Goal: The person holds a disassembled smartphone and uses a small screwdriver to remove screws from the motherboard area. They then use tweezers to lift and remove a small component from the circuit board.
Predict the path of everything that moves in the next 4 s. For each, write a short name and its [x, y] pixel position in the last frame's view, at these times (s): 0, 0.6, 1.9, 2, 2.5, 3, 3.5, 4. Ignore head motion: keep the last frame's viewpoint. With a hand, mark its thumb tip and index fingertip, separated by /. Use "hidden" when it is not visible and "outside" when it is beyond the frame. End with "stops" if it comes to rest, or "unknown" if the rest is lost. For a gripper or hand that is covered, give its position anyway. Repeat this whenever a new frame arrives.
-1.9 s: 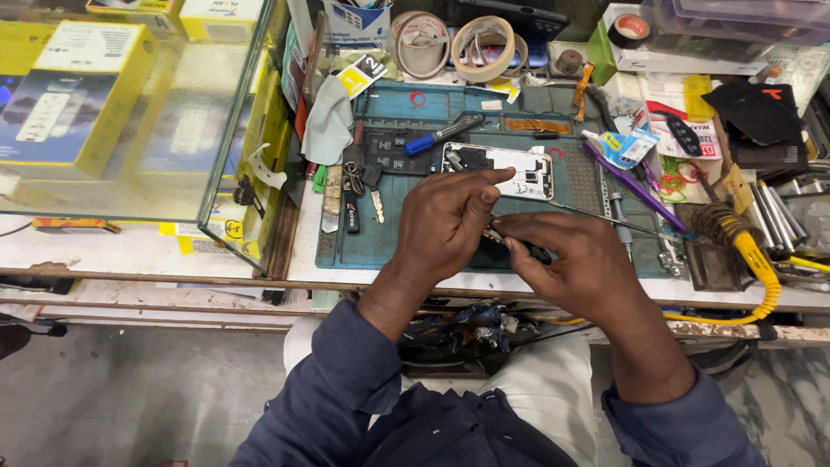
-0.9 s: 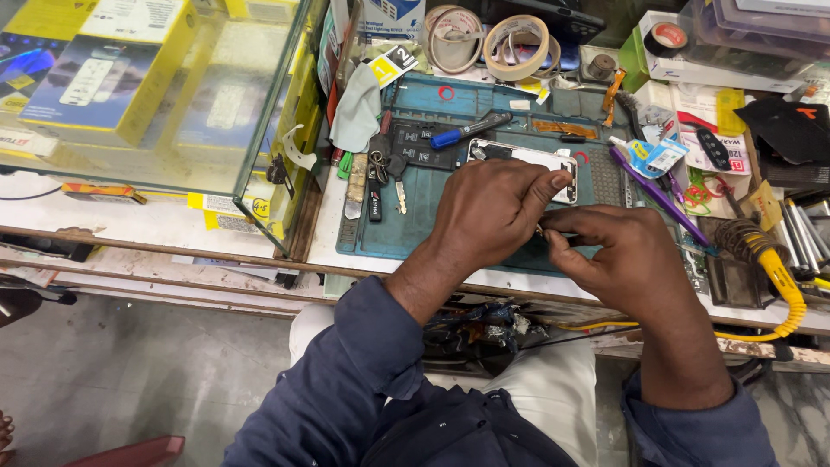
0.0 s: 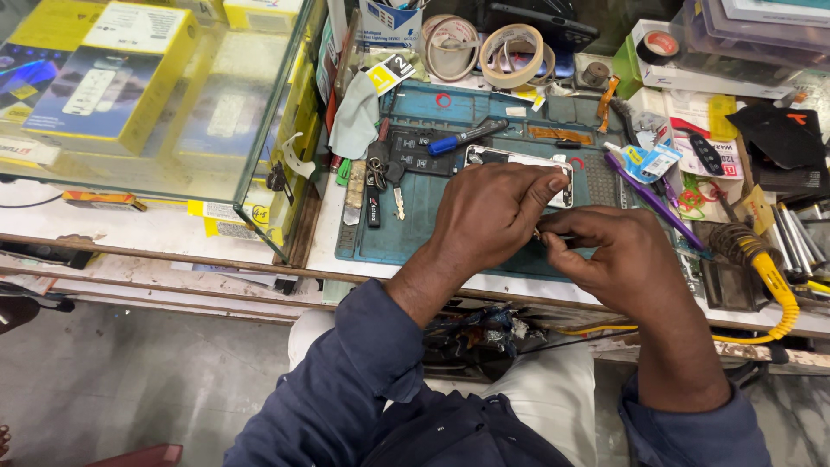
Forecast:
left hand: [563, 182]/[554, 184] [564, 181]/[556, 185] [567, 179]/[547, 193] stops

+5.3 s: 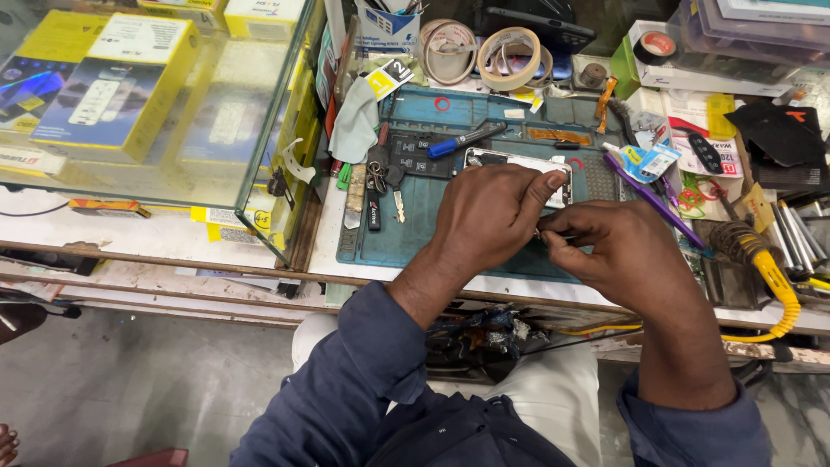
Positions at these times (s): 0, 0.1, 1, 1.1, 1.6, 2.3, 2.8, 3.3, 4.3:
left hand: [563, 177]/[536, 204] [564, 177]/[537, 203] [562, 179]/[542, 200] [562, 180]/[541, 198] [564, 178]/[546, 197] [564, 176]/[541, 202] [565, 174]/[537, 202] [552, 182]/[543, 193] [502, 221]/[508, 185]
right hand: [545, 246]/[550, 235] [546, 246]/[551, 236] [547, 247]/[552, 236] [546, 245]/[551, 236] [549, 248]/[552, 236] [550, 247]/[553, 236] [547, 246]/[553, 236] [544, 262]/[541, 211] [527, 279]/[535, 216]

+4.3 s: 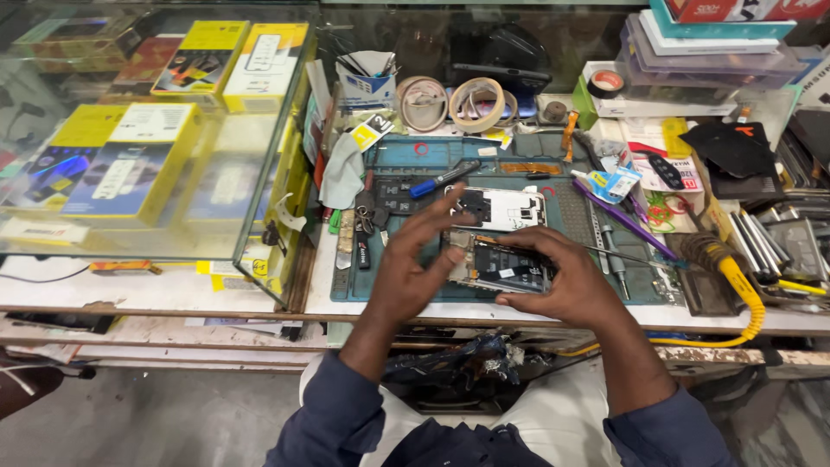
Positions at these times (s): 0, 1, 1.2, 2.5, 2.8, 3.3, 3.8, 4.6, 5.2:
left hand: [466, 252]/[470, 219] [454, 271]/[458, 238] [452, 271]/[459, 238] [427, 233]/[453, 223] [476, 283]/[441, 206] [492, 277]/[439, 199] [494, 273]/[445, 204] [477, 254]/[443, 204] [423, 233]/[441, 214]
right hand: [503, 304]/[504, 245] [493, 297]/[505, 232] [493, 298]/[503, 235] [512, 281]/[504, 247] [516, 278]/[506, 246] [522, 274]/[508, 239] [528, 274]/[509, 238] [536, 263]/[510, 243] [512, 291]/[505, 247]

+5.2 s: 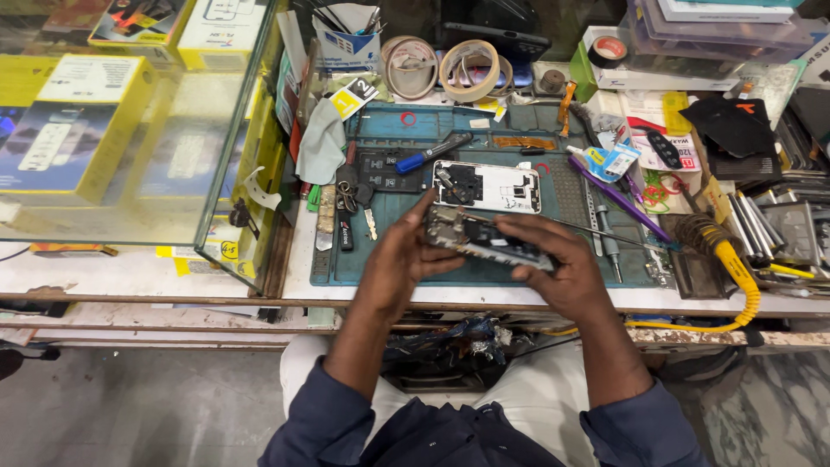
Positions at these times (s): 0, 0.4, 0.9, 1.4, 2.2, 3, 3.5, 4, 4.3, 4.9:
opened smartphone with exposed battery and motherboard: [489, 240] [473, 249] stops
left hand: [412, 212]/[431, 190] [420, 227]/[408, 206] [424, 234]/[412, 215] [421, 233]/[417, 220] [419, 248]/[417, 213] [420, 263]/[421, 209] [422, 264]/[428, 203] [416, 268]/[427, 206] stops
right hand: [508, 275]/[501, 228] [484, 289]/[486, 226] [483, 279]/[482, 220] [484, 277]/[481, 222] [501, 265]/[496, 221] [548, 230]/[533, 217] [549, 231]/[536, 226] [570, 232]/[554, 227] [595, 240]/[585, 239] [614, 245]/[612, 227]

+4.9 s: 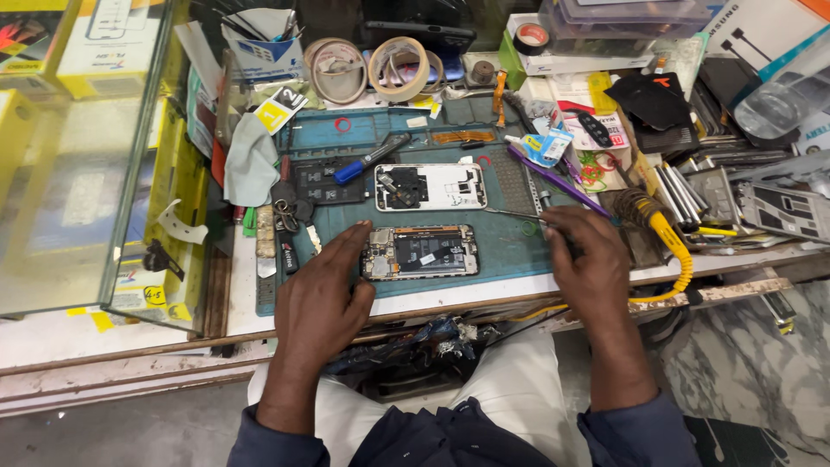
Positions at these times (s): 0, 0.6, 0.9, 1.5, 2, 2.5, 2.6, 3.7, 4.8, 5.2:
thin metal pry tool: [539, 218] [539, 218] [539, 218] [539, 218] [539, 218] [539, 218] [539, 218] [534, 204] [531, 219] [466, 245]
left hand: [359, 285]/[364, 222] [363, 287]/[366, 222] [361, 285]/[368, 224] [412, 271]/[397, 225] [475, 302]/[459, 222] [478, 311]/[458, 220] [478, 311]/[458, 220] [475, 298]/[449, 210] [364, 267]/[352, 248] [365, 267]/[352, 247]
right hand: [551, 231]/[547, 215] [486, 245]/[477, 228] [482, 244]/[472, 230] [487, 242]/[476, 220] [504, 236]/[491, 219] [494, 245]/[479, 235] [495, 245]/[479, 234] [535, 208]/[536, 201] [512, 204]/[504, 212] [424, 247]/[420, 237]

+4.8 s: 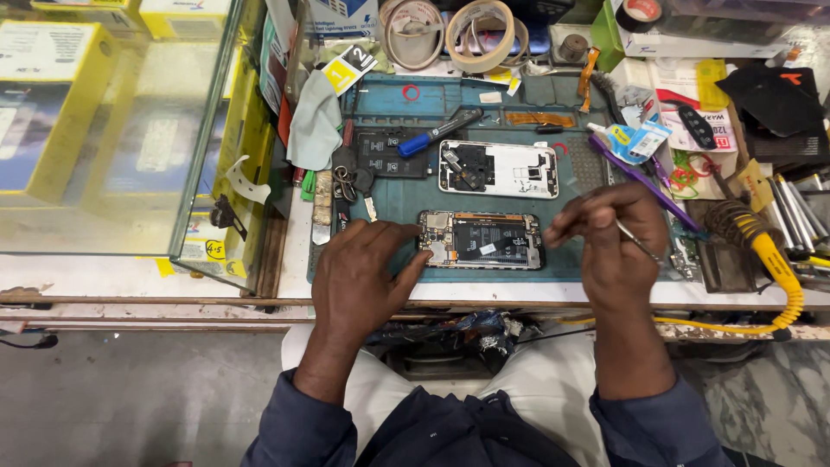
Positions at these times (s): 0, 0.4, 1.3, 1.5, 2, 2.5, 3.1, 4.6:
thin metal pry tool: [622, 230] [540, 248] [521, 251] [518, 252] [516, 253] [530, 245] [508, 202] [538, 176]
right hand: [601, 210]/[589, 216] [491, 242]/[487, 230] [468, 260]/[464, 258] [466, 262]/[462, 259] [466, 263]/[462, 261] [477, 250]/[471, 246] [471, 204]/[470, 203] [479, 181]/[474, 187]

